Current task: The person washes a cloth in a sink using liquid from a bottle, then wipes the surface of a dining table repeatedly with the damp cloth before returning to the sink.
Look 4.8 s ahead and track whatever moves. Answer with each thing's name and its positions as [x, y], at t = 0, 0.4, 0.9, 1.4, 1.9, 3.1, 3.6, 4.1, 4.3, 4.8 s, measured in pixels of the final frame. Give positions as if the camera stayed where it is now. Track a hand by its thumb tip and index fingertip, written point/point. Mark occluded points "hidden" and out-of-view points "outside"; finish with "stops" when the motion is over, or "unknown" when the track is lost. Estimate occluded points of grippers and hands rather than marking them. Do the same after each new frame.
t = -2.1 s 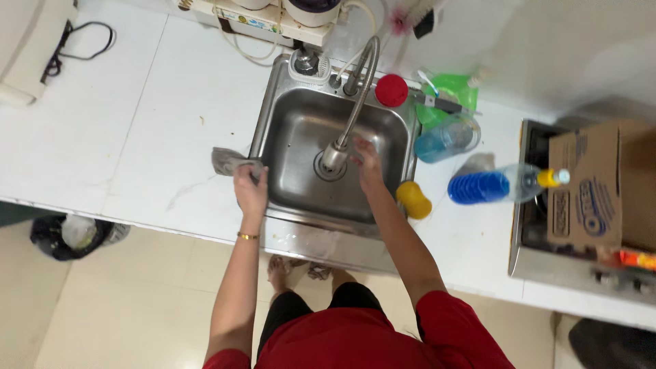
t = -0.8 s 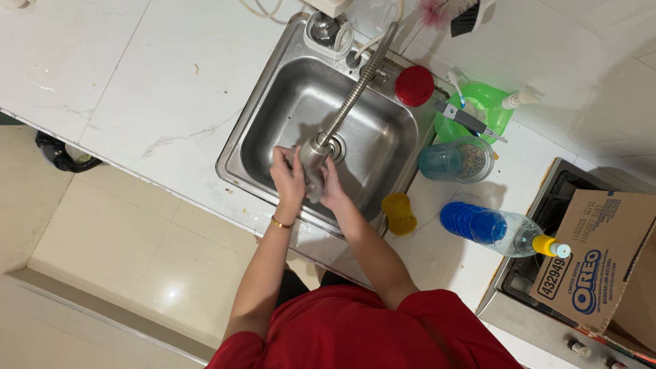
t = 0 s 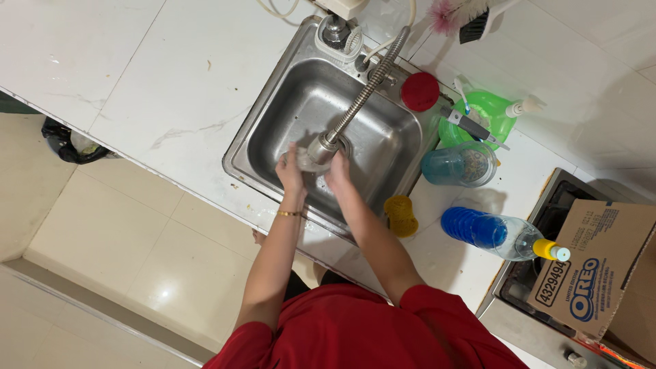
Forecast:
gray cloth: [311, 163] [313, 169] [299, 168] [312, 166] [310, 170] [329, 162] [320, 168] [285, 176] [220, 203] outside
left hand: [292, 145]/[298, 150] [306, 149]/[312, 146] [290, 150]/[298, 147] [310, 159]/[312, 156] [317, 168]/[310, 154] [331, 153]/[327, 140] [305, 156]/[316, 160] [270, 161]/[277, 158] [204, 201]/[206, 193] outside
right hand: [332, 142]/[326, 139] [317, 146]/[325, 142] [303, 165]/[307, 168] [342, 123]/[338, 121] [401, 76]/[391, 82] [336, 146]/[325, 143] [322, 161]/[317, 165] [295, 161]/[289, 161] [220, 175]/[229, 183] outside

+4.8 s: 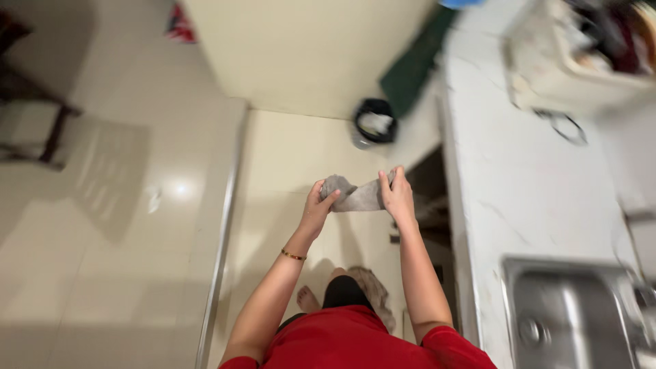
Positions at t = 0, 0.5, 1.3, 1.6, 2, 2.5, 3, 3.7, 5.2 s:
gray cloth: [358, 195] [161, 162] outside outside outside outside outside outside outside
left hand: [338, 191]/[336, 183] [132, 150]/[122, 143] outside outside outside outside outside outside outside
right hand: [382, 172]/[392, 173] [189, 165]/[186, 158] outside outside outside outside outside outside outside

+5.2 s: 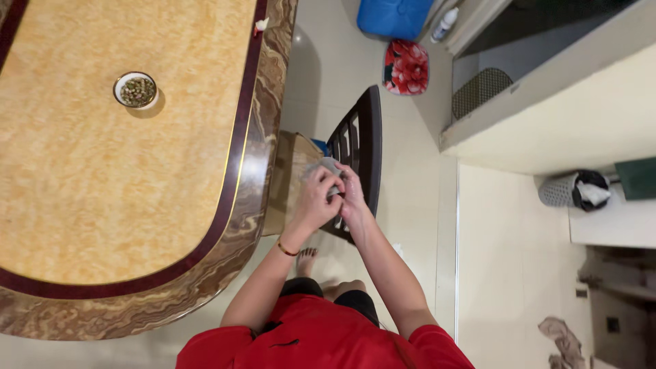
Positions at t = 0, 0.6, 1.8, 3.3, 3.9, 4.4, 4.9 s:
gray cloth: [326, 174] [385, 104] outside outside outside outside outside
small red and yellow wrapper: [260, 27] [260, 27] [257, 14] outside outside outside [166, 4]
left hand: [334, 194]/[337, 188] [415, 117]/[412, 108] [274, 5]/outside outside outside outside outside
right hand: [339, 162]/[328, 165] [391, 99]/[372, 102] outside outside outside outside outside

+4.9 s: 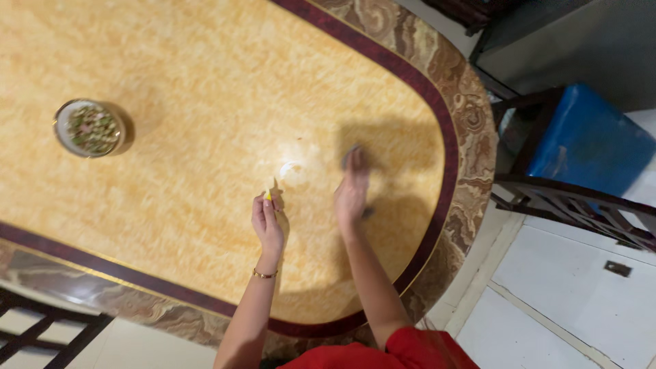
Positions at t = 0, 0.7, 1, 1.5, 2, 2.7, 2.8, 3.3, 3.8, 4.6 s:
gray cloth: [357, 179] [312, 137] [255, 81] [236, 133] [232, 157] [230, 70] [227, 47] [180, 130] [188, 192] [253, 306]
small red and yellow wrapper: [270, 192] [193, 188] [188, 200] [187, 200] [190, 198] [190, 196] [192, 199] [192, 198] [142, 263] [220, 340]
left hand: [267, 200]/[274, 198] [190, 198]/[198, 194] [183, 204]/[193, 200] [184, 206]/[191, 208] [186, 206]/[193, 205] [185, 203]/[194, 204] [188, 208]/[196, 211] [190, 204]/[197, 206] [137, 255]/[155, 260] [219, 331]/[235, 331]
right hand: [350, 177]/[351, 151] [296, 120]/[306, 104] [240, 69]/[234, 51] [210, 136]/[211, 109] [216, 145]/[216, 129] [205, 63]/[213, 37] [200, 36]/[209, 10] [165, 146]/[149, 123] [170, 197]/[168, 172] [242, 310]/[236, 290]

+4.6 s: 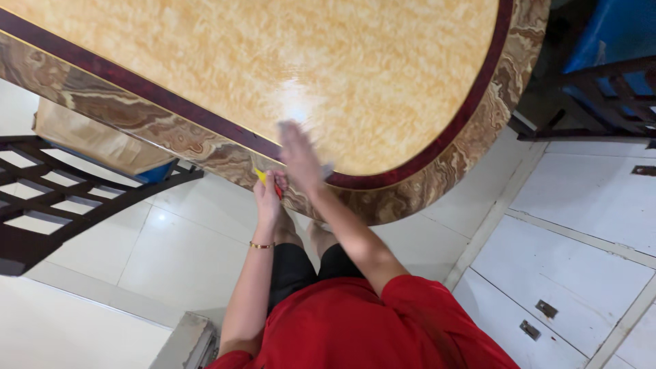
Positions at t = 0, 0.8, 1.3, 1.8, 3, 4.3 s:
gray cloth: [301, 149] [324, 93] [277, 137] [293, 107] [347, 194] [260, 220]
small red and yellow wrapper: [269, 181] [272, 180] [246, 210] [270, 210] [285, 213] hidden
left hand: [268, 172]/[282, 176] [272, 169]/[286, 174] [236, 198]/[249, 192] [268, 196]/[278, 200] [287, 206]/[299, 212] [271, 197]/[294, 205]
right hand: [289, 154]/[286, 129] [307, 86]/[315, 62] [256, 143]/[251, 116] [271, 102]/[272, 80] [363, 193]/[363, 169] [257, 225]/[243, 219]

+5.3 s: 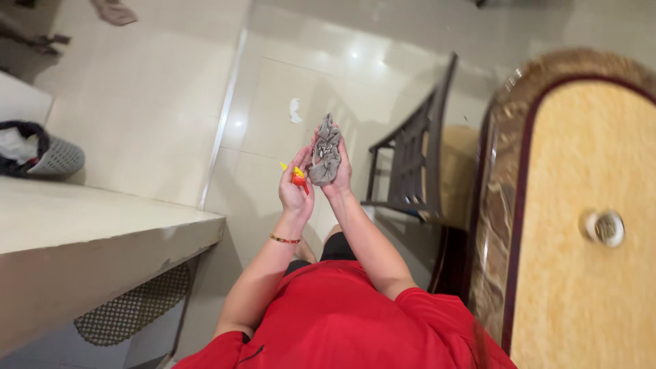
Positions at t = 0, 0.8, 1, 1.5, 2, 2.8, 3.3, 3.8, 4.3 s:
gray cloth: [326, 153] [92, 31] [46, 13] outside outside outside outside outside outside
small red and yellow wrapper: [296, 176] [151, 103] [120, 93] [69, 73] [47, 109] [24, 134] stops
left hand: [291, 162]/[307, 147] [69, 64]/[73, 43] [26, 51]/[31, 29] outside outside outside outside outside outside
right hand: [343, 138]/[333, 123] [84, 5]/[60, 7] outside outside outside outside outside outside outside

